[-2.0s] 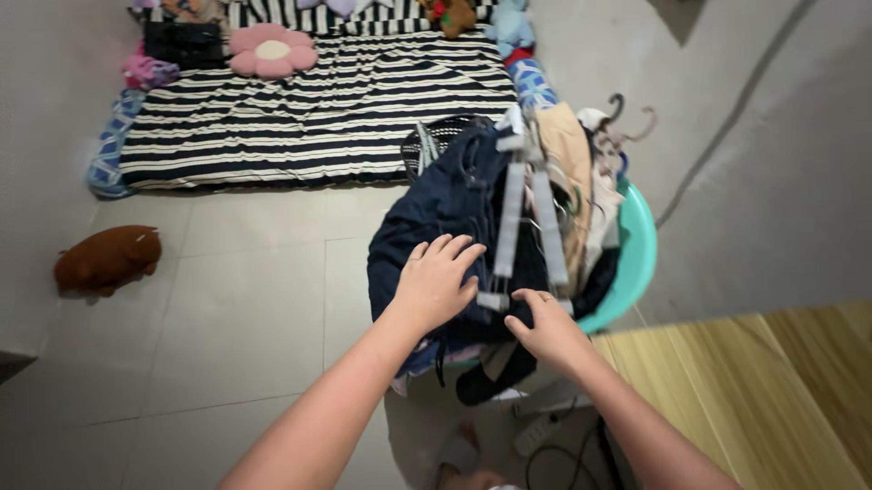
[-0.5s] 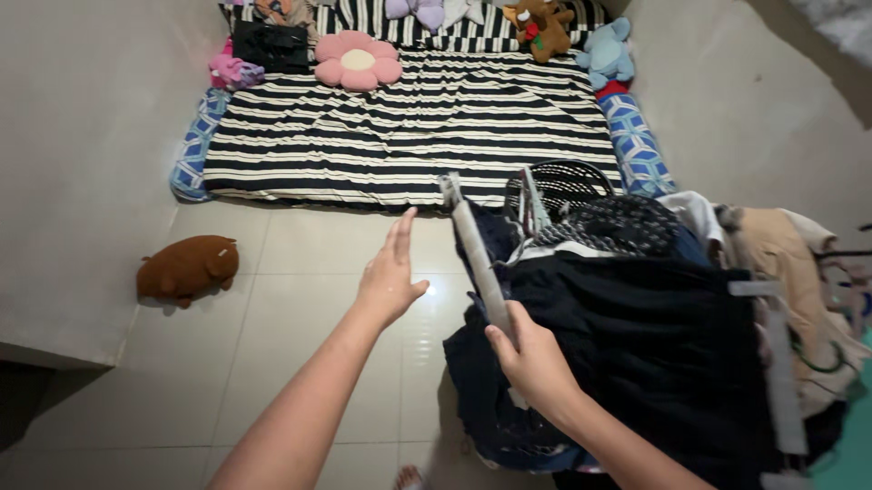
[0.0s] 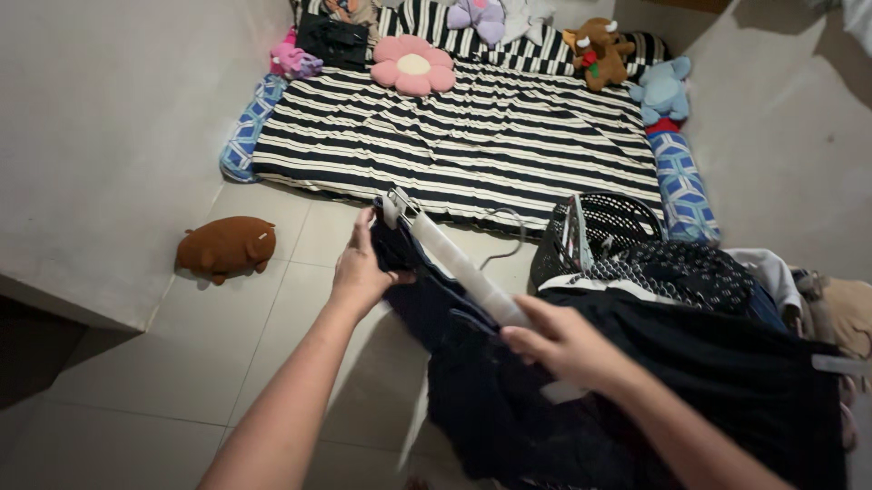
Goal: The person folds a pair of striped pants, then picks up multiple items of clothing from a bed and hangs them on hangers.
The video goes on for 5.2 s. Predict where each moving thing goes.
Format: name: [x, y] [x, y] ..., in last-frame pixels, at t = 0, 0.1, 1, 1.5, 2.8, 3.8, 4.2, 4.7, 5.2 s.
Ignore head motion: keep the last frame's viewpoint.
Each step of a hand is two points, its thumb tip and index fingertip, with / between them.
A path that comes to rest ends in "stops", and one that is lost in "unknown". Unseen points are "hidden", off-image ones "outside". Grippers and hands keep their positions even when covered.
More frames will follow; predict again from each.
dark denim shorts on clip hanger: [443, 320] [429, 309] [573, 352] [673, 408] [690, 440] [610, 386] [583, 338] [602, 380] [674, 455]
black shorts on clip hanger: [708, 388] [708, 388] [707, 434] [791, 477] outside outside [681, 462] outside outside
blue plastic hanger: hidden hidden hidden hidden outside [753, 455] [696, 433] outside outside
striped tank top: hidden hidden hidden hidden hidden [654, 427] [653, 477] outside outside
black patterned garments: [668, 275] [668, 275] [668, 275] [668, 275] [668, 275] [678, 346] [648, 479] outside outside
left hand: [411, 275]/[365, 207] [413, 266]/[374, 202] [560, 285]/[565, 270] [656, 344]/[669, 325] [711, 409]/[730, 389] [600, 316]/[607, 292] [571, 244]/[580, 222] [684, 305]/[696, 281] [770, 340]/[785, 312]
right hand: [507, 334]/[501, 310] [527, 324]/[521, 305] [753, 365]/[810, 341] [835, 423]/[868, 423] [770, 430]/[778, 407] [725, 436]/[771, 466] [732, 422]/[704, 440] outside outside

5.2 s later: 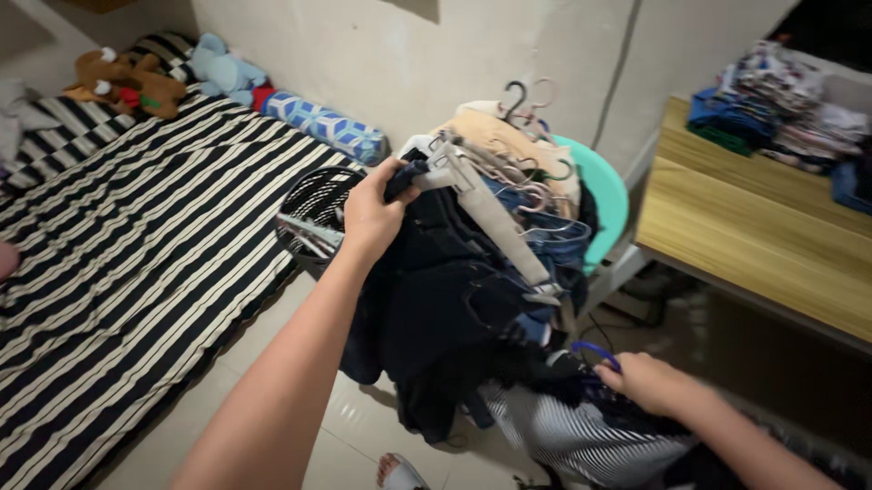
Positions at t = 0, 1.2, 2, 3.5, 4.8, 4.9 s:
dark denim shorts on clip hanger: [436, 306] [418, 241] [444, 261] [402, 266] stops
black shorts on clip hanger: [439, 381] [450, 182] [386, 165] stops
blue plastic hanger: [599, 370] [528, 302] [583, 446] [632, 381] [689, 374] [688, 387]
striped tank top: [586, 433] [513, 340] [578, 476] [581, 400] [545, 377] [534, 378]
black patterned garments: [668, 436] [572, 284] [667, 417] [621, 443] [639, 451] [607, 447]
left hand: [418, 189]/[408, 167] [439, 197]/[446, 162] [485, 288]/[486, 286] [479, 296]/[485, 289] [599, 315]/[600, 307] [596, 316]/[598, 306]
right hand: [598, 367]/[616, 378] [536, 316]/[545, 313] [622, 457]/[621, 456] [640, 388]/[641, 395] [645, 370]/[664, 353] [617, 353]/[630, 333]

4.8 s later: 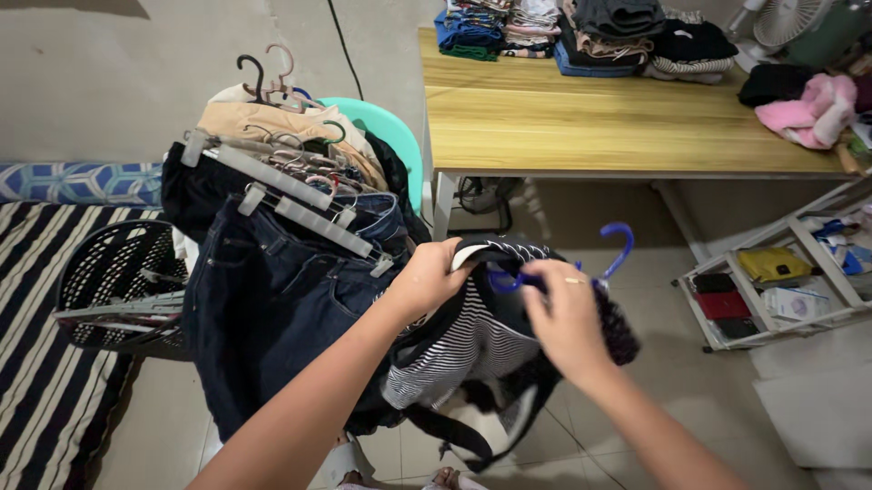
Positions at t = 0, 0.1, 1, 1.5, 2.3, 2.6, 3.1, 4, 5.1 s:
blue plastic hanger: [559, 276] [563, 286] [516, 260] [489, 265] [445, 225] [448, 202] [360, 187] [273, 193] [117, 283]
striped tank top: [456, 340] [448, 347] [434, 332] [434, 339] [367, 363] [317, 386] [279, 408] [111, 424] outside
black patterned garments: [552, 367] [530, 374] [463, 368] [477, 378] [446, 335] [415, 311] [393, 341] [231, 335] [80, 332]
left hand: [476, 262]/[473, 255] [473, 264]/[471, 254] [390, 263]/[390, 258] [387, 272]/[385, 234] [350, 277]/[344, 259] [278, 289]/[255, 268] [260, 308]/[232, 261] [53, 317]/[60, 313] outside
right hand: [528, 290]/[536, 269] [502, 288]/[505, 266] [508, 264]/[495, 253] [494, 269]/[485, 261] [460, 202]/[455, 194] [506, 167]/[505, 166] [400, 235]/[401, 233] [274, 183]/[262, 184] [153, 204]/[150, 187]

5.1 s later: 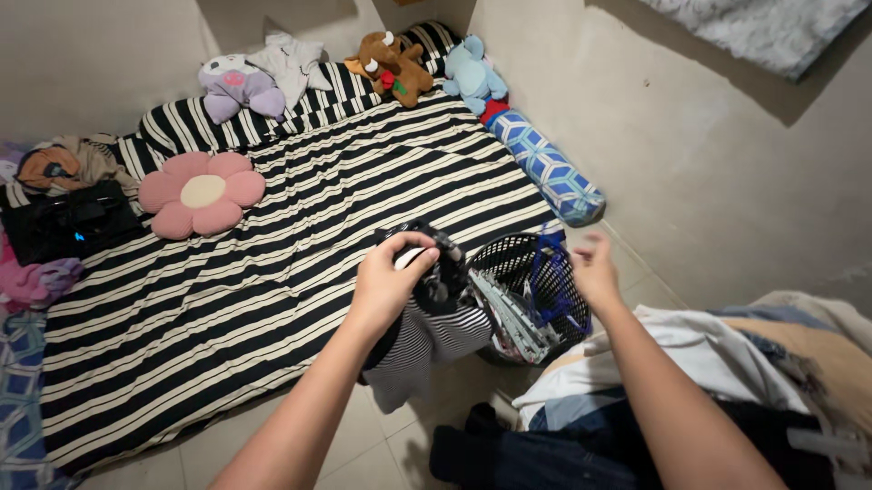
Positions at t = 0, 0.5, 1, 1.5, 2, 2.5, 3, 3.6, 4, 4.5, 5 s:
striped tank top: [422, 340] [433, 412] outside outside outside outside outside outside outside outside outside
black patterned garments: [443, 279] [491, 289] [537, 375] [675, 373] [615, 327] stops
left hand: [434, 252]/[432, 248] [492, 247]/[495, 247] [693, 290]/[699, 287] outside outside outside outside outside outside outside outside
right hand: [572, 254]/[583, 238] [455, 353]/[454, 325] outside/[689, 482] outside outside outside outside outside outside outside outside

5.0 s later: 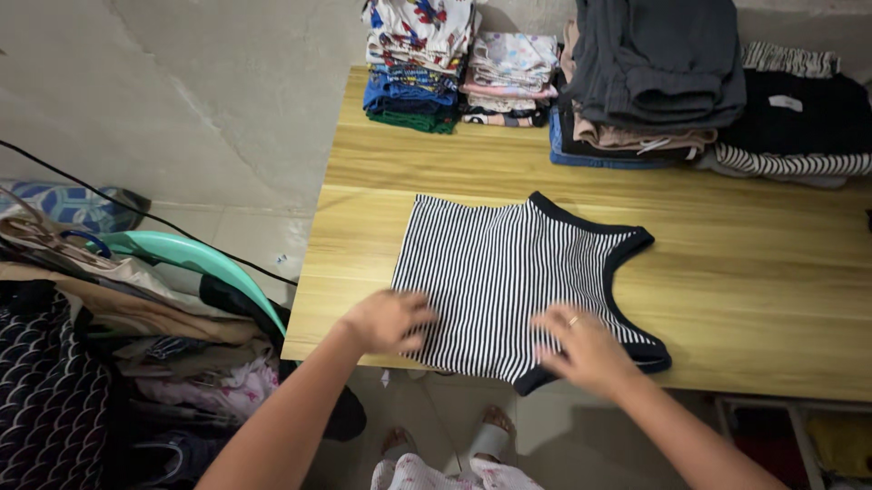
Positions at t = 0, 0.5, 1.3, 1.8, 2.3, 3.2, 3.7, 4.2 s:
striped tank top: [511, 289] [512, 278] [512, 278] [511, 286] [502, 276] [517, 290] [510, 293] [495, 281]
left hand: [420, 343]/[433, 314] [474, 315]/[470, 263] [445, 242]/[412, 224] [417, 221]/[413, 220] [426, 201]/[399, 186] [406, 282]/[408, 276] [396, 288]/[403, 284] [372, 286]/[394, 279]
right hand: [537, 352]/[536, 319] [544, 316]/[554, 285] [564, 258]/[571, 233] [594, 250]/[602, 251] [565, 225]/[568, 197] [575, 330]/[552, 314] [510, 354]/[497, 306] [513, 336]/[497, 296]

